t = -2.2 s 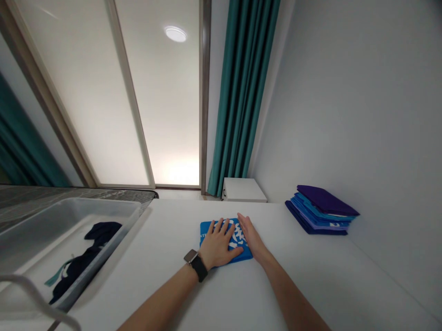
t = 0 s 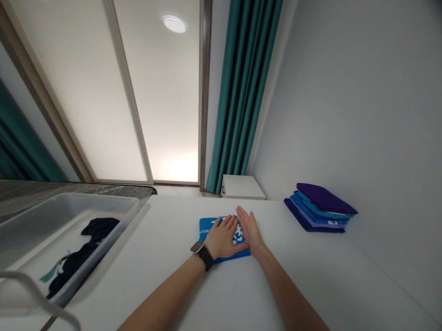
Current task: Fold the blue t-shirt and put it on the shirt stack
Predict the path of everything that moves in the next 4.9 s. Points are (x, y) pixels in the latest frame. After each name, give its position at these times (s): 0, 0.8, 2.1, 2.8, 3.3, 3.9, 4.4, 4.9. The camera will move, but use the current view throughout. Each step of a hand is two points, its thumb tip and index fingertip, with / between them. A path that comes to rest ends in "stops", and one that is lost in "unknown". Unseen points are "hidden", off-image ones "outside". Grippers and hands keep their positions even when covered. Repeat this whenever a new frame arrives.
blue t-shirt with white marathon print: (224, 237) (224, 237) (224, 237) (224, 237) (222, 235) (222, 231) (231, 231) (256, 232)
right hand: (251, 211)/(238, 205) (257, 213)/(241, 209) (246, 210)/(236, 206) (238, 217)/(235, 214) (218, 217)/(222, 217) (214, 229)/(218, 226) (224, 225)/(222, 226) (253, 226)/(254, 227)

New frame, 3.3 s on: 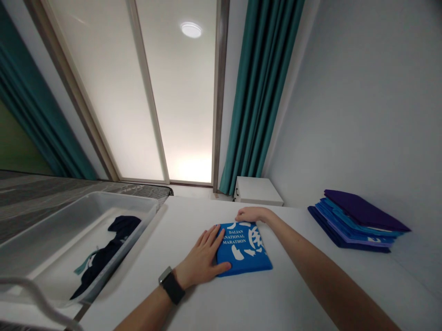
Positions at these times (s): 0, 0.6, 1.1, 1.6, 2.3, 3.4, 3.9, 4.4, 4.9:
blue t-shirt with white marathon print: (242, 246) (242, 246) (251, 250) (276, 252) (324, 252) (375, 197) (371, 201) (375, 198) (371, 196)
left hand: (229, 267)/(226, 230) (225, 249)/(218, 222) (236, 229)/(241, 229) (264, 224)/(266, 227) (308, 222)/(306, 228) (365, 182)/(359, 183) (359, 187)/(352, 189) (357, 187)/(351, 188) (340, 184)/(328, 189)
right hand: (235, 223)/(239, 223) (232, 236)/(236, 233) (243, 234)/(240, 234) (276, 236)/(276, 238) (341, 262)/(321, 256) (388, 203)/(381, 198) (379, 208)/(377, 203) (388, 211)/(390, 206) (415, 225)/(416, 215)

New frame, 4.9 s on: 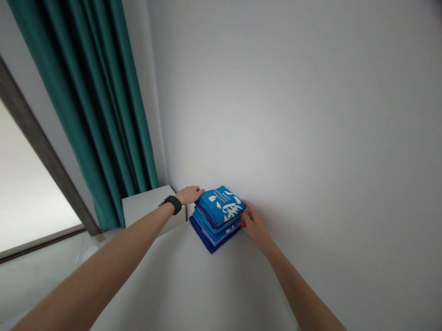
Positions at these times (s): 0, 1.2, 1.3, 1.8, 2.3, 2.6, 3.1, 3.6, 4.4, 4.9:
left hand: (204, 190)/(200, 196) (201, 192)/(201, 197) (200, 192)/(201, 197) (196, 189)/(199, 194) (219, 212)/(212, 199) (217, 210)/(209, 198) (220, 211)/(215, 195) (218, 211)/(215, 196) (220, 216)/(226, 203) (216, 214)/(222, 201)
right hand: (243, 214)/(243, 201) (229, 210)/(225, 201) (227, 207)/(223, 201) (211, 209)/(209, 198) (217, 197)/(212, 193) (216, 196)/(212, 193) (228, 188)/(221, 185) (231, 203)/(222, 195) (235, 214)/(238, 201) (233, 214)/(241, 201)

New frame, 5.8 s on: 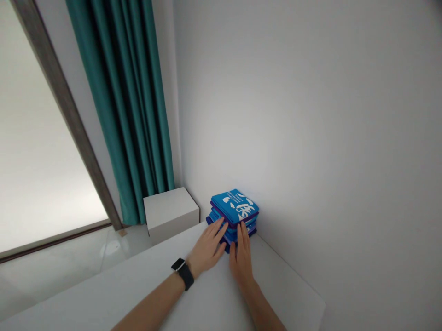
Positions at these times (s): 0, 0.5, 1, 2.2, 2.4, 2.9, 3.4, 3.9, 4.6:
left hand: (224, 244)/(229, 225) (215, 254)/(219, 238) (207, 258)/(214, 257) (139, 297)/(141, 304) (98, 323)/(104, 327) outside outside unknown
right hand: (235, 243)/(239, 225) (237, 244)/(238, 230) (225, 253)/(229, 261) (169, 285)/(179, 289) (135, 302)/(147, 306) outside outside outside unknown

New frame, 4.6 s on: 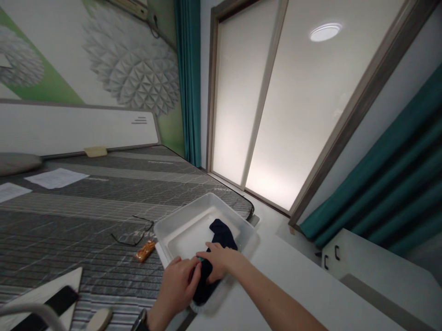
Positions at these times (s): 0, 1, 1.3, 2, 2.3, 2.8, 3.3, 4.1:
dark navy shirt with patterned panels: (214, 258) (251, 271) (262, 292) (287, 308) outside outside outside outside
left hand: (199, 265)/(200, 274) (201, 267)/(203, 256) (205, 265)/(208, 257) outside/(289, 302) outside (325, 306)/(324, 313) outside outside
right hand: (210, 283)/(198, 260) (262, 231)/(255, 233) (268, 266)/(260, 252) outside/(301, 297) outside outside outside outside

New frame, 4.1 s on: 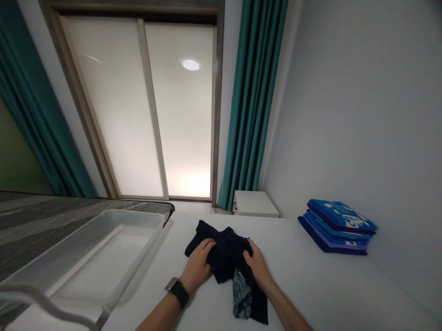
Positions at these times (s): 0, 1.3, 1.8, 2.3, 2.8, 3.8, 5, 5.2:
dark navy shirt with patterned panels: (230, 260) (224, 257) (231, 254) (228, 252) (223, 255) (222, 269) (220, 214) (222, 225)
left hand: (207, 261)/(219, 247) (202, 242)/(206, 242) (189, 234)/(190, 224) (218, 258)/(221, 235) (214, 248)/(214, 251) (206, 240)/(202, 254) (201, 198)/(206, 189) (203, 204)/(208, 207)
right hand: (243, 250)/(239, 241) (250, 259)/(241, 248) (274, 243)/(267, 236) (245, 257)/(240, 241) (256, 254)/(252, 242) (252, 252)/(249, 246) (263, 195)/(261, 191) (256, 201)/(252, 196)

